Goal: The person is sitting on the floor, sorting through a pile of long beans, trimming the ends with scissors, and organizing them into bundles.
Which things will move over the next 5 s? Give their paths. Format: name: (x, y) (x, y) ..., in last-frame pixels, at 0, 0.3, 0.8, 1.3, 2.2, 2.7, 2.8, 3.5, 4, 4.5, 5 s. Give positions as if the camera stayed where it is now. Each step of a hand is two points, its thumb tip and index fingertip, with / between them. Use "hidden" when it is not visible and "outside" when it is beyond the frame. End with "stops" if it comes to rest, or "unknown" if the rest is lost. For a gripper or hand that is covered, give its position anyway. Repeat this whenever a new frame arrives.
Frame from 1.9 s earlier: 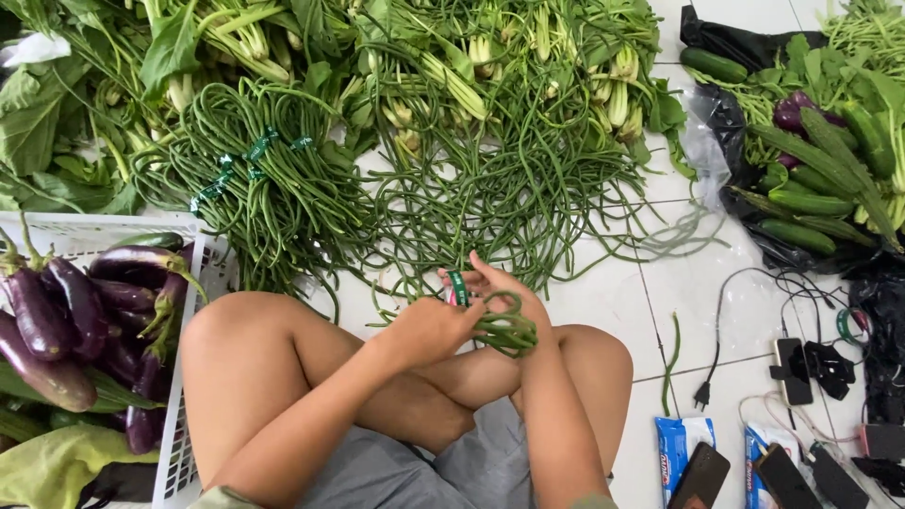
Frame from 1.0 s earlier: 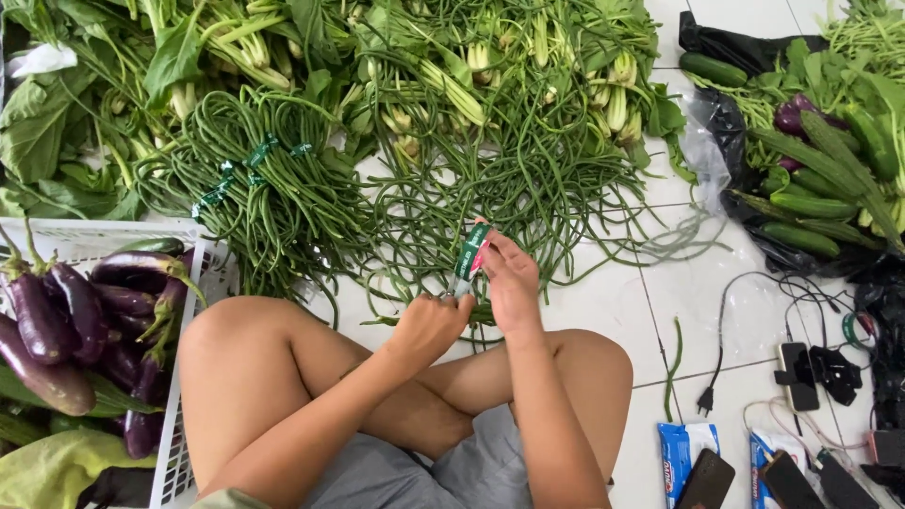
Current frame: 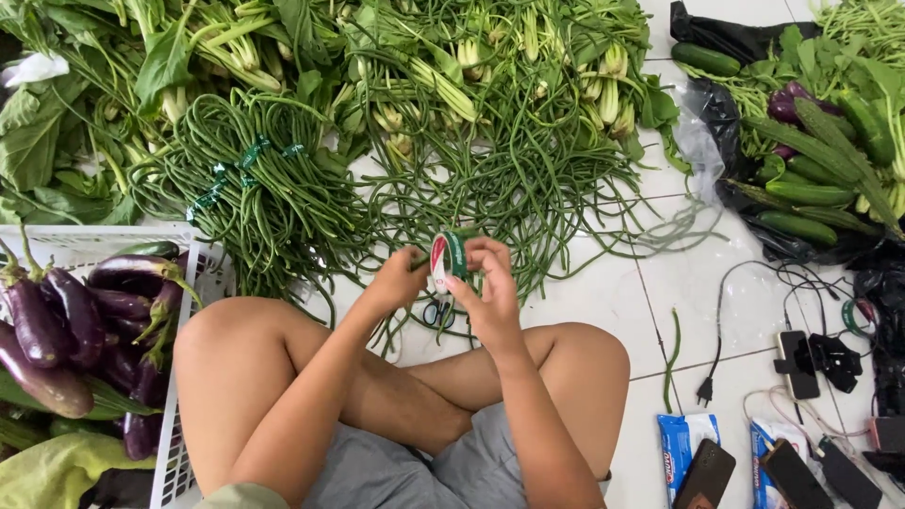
green tape roll: (448, 262) (450, 269) (454, 273) (441, 264) (438, 276) (430, 252) (421, 248) (392, 244) (406, 253) (419, 258) (426, 250)
scissors: (438, 310) (438, 310) (438, 310) (438, 310) (438, 310) (438, 310) (438, 310) (425, 310) (437, 294) (467, 287) (418, 296)
bundle of long beans: (428, 260) (427, 258) (439, 255) (440, 242) (443, 252) (419, 232) (405, 226) (385, 220) (390, 220) (392, 230) (392, 229)
left hand: (430, 269)/(426, 272) (431, 268)/(432, 278) (425, 242)/(429, 271) (423, 233)/(423, 257) (426, 242)/(431, 267) (405, 227)/(412, 240) (402, 226)/(405, 237) (379, 219)/(382, 223) (386, 224)/(388, 232) (380, 225)/(387, 236) (379, 226)/(388, 238)
right hand: (443, 280)/(451, 267) (460, 277)/(458, 278) (449, 281)/(440, 275) (457, 283)/(449, 305) (438, 271)/(441, 301) (468, 259)/(457, 271) (450, 283)/(451, 293) (444, 313)/(436, 321) (452, 312)/(457, 314) (468, 281)/(465, 295) (427, 297)/(419, 321)

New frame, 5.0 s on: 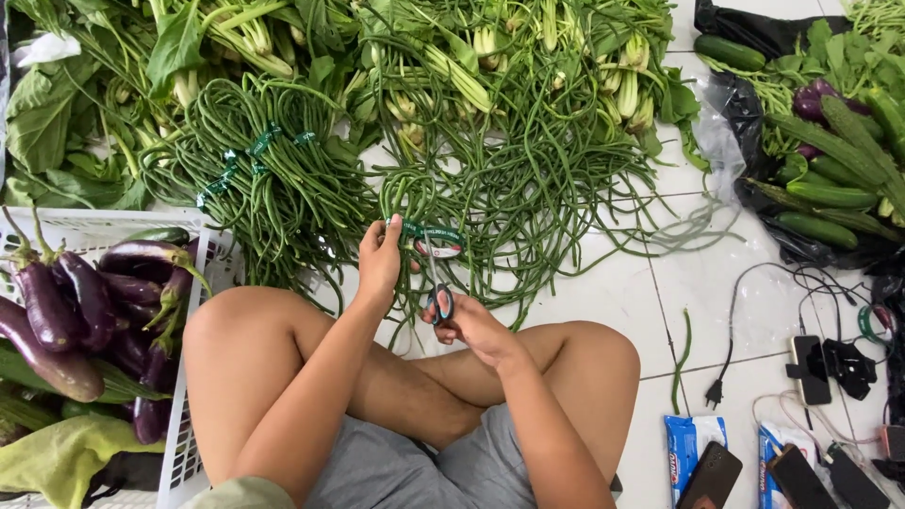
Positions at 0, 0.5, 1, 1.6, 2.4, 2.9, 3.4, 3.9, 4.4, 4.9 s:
green tape roll: (440, 242) (443, 246) (449, 243) (454, 247) (454, 242) (440, 298) stops
scissors: (437, 288) (432, 290) (433, 285) (439, 273) (440, 274) (446, 284) (453, 270) (461, 279) stops
bundle of long beans: (406, 221) (405, 222) (410, 223) (415, 225) (415, 222) (386, 212) (407, 224) (385, 204) (270, 151) (263, 135)
left hand: (393, 217)/(401, 230) (394, 220)/(401, 230) (396, 218)/(400, 228) (405, 223)/(407, 233) (404, 222)/(409, 233) (395, 212)/(394, 225) (422, 234)/(418, 237) (401, 219)/(400, 229) (269, 169)/(248, 174) (297, 174)/(288, 184)
right hand: (441, 289)/(433, 313) (442, 290)/(426, 316) (444, 281)/(424, 309) (453, 263)/(426, 294) (452, 265)/(427, 283) (444, 292)/(438, 303) (450, 279)/(465, 285) (381, 253)/(401, 240) (306, 192)/(316, 161) (304, 211)/(296, 165)

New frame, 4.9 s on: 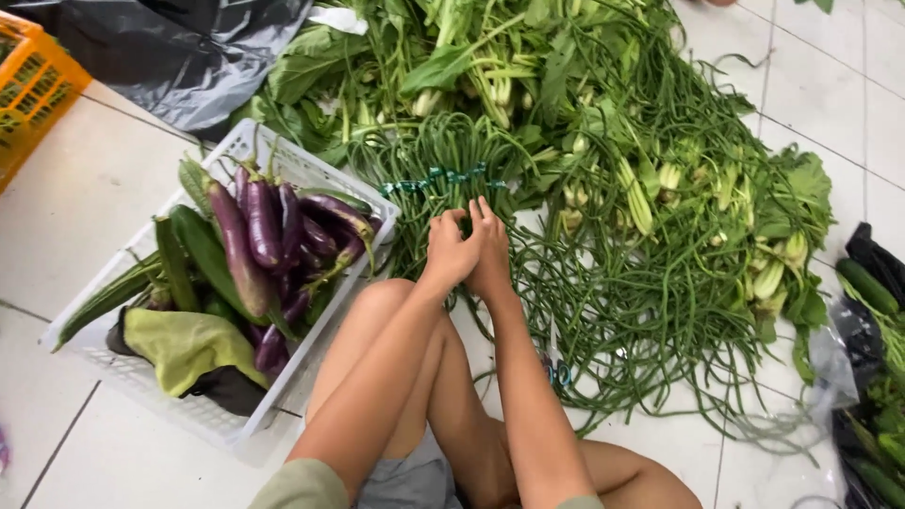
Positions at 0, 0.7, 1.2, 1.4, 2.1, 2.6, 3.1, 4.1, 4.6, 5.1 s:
bunch of long beans: hidden hidden hidden hidden (673, 371) (564, 317) (550, 255) (587, 329) (574, 303) (539, 236)
left hand: (487, 218)/(462, 216) (571, 357)/(547, 340) (532, 388)/(523, 366) (534, 388)/(523, 367) (562, 369)/(557, 354) (565, 317)/(575, 329) (541, 258)/(559, 251) (578, 316)/(592, 321) (574, 301)/(592, 302) (531, 245)/(553, 242)
right hand: (455, 241)/(472, 201) (543, 399)/(547, 387) (599, 336)/(600, 331) (627, 320)/(631, 306) (690, 338)/(684, 330) (614, 328)/(594, 315) (570, 324)/(570, 315) (608, 339)/(621, 326) (615, 337)/(631, 319) (523, 340)/(535, 331)

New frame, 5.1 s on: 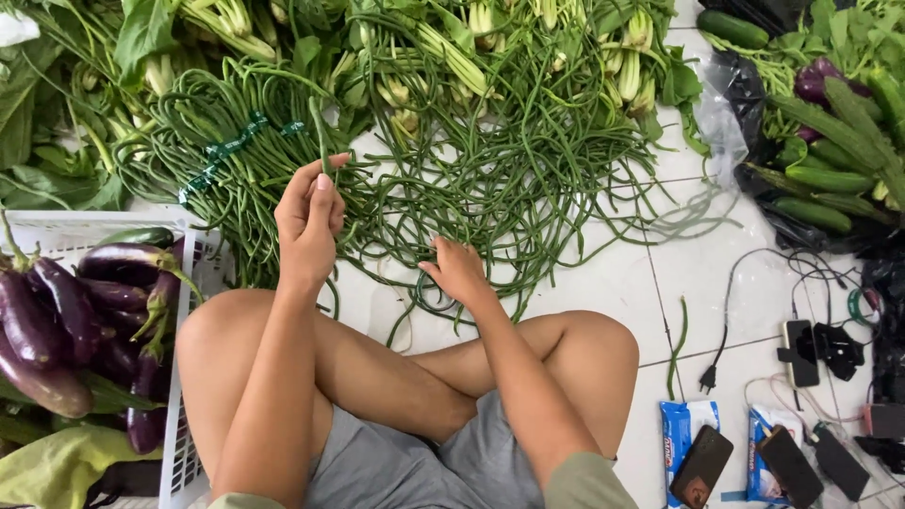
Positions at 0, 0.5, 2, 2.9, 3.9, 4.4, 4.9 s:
bunch of long beans: (324, 163) (312, 167) (431, 216) (380, 206) (416, 217) (368, 178) (336, 166)
left hand: (320, 177)/(345, 160) (310, 178)/(333, 173) (413, 218)/(427, 244) (372, 195)/(379, 215) (420, 214)/(430, 212) (372, 187)/(385, 183) (339, 174)/(361, 177)
right hand: (423, 263)/(433, 247) (428, 265)/(436, 263) (474, 231)/(509, 193) (512, 215)/(488, 214) (420, 249)/(425, 246) (489, 208)/(498, 210) (461, 234)/(471, 231)

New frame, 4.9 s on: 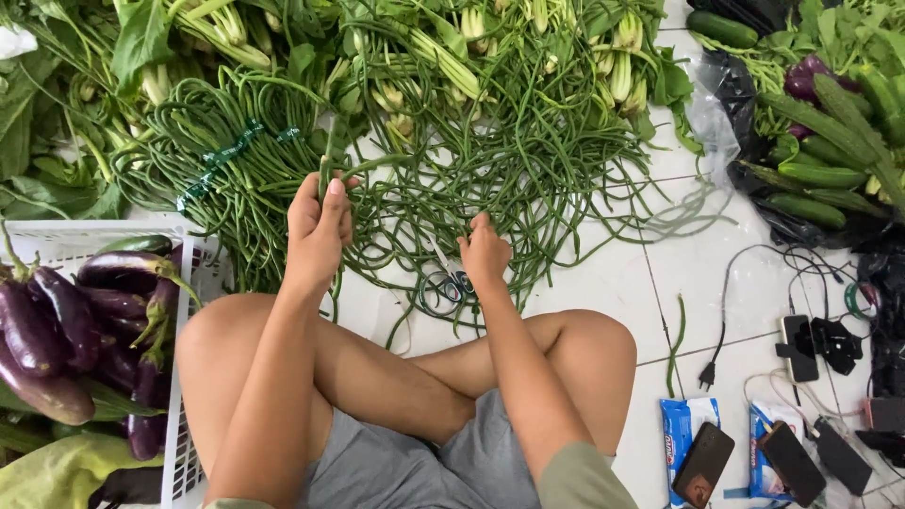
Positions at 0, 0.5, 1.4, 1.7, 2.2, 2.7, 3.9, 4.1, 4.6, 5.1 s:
bunch of long beans: (330, 173) (314, 167) (443, 243) (442, 242) (447, 232) (335, 189) (338, 198) (391, 230) (400, 220) (409, 247)
left hand: (332, 180)/(354, 183) (321, 174)/(342, 176) (442, 248)/(436, 258) (438, 253)/(432, 264) (416, 241)/(406, 235) (338, 189)/(338, 222) (355, 186)/(357, 208) (382, 218)/(404, 244) (408, 232)/(389, 257) (421, 262)/(403, 281)
right hand: (461, 237)/(471, 233) (534, 190)/(531, 184) (438, 247)/(461, 210) (443, 257)/(452, 221) (467, 236)/(475, 239) (492, 234)/(502, 238) (588, 321)/(564, 311) (611, 315)/(600, 307) (577, 243)/(565, 243) (430, 312)/(499, 182)

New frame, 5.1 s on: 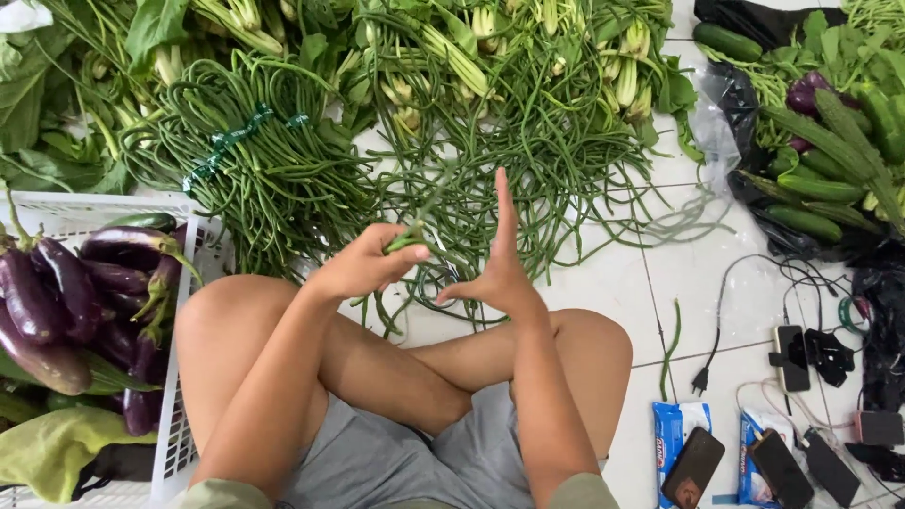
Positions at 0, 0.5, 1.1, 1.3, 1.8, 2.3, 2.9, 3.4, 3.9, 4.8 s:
bunch of long beans: (413, 238) (421, 244) (427, 219) (442, 217) (473, 211) (476, 205) (443, 192) (446, 200) (455, 201) (448, 203)
left hand: (424, 252)/(405, 271) (430, 256)/(404, 266) (396, 227)/(401, 209) (398, 221)/(412, 210) (408, 216)/(435, 212) (417, 219)/(439, 218) (401, 214)/(418, 226) (436, 227)/(434, 230) (462, 279)/(436, 245) (424, 250)/(424, 236)
right hand: (430, 302)/(505, 178) (436, 260)/(442, 273) (481, 243)/(465, 251) (513, 228)/(505, 259) (547, 223)/(528, 252) (549, 217)/(528, 244) (476, 223)/(465, 241) (457, 238)/(443, 230) (492, 237)/(454, 214) (460, 226)/(433, 210)

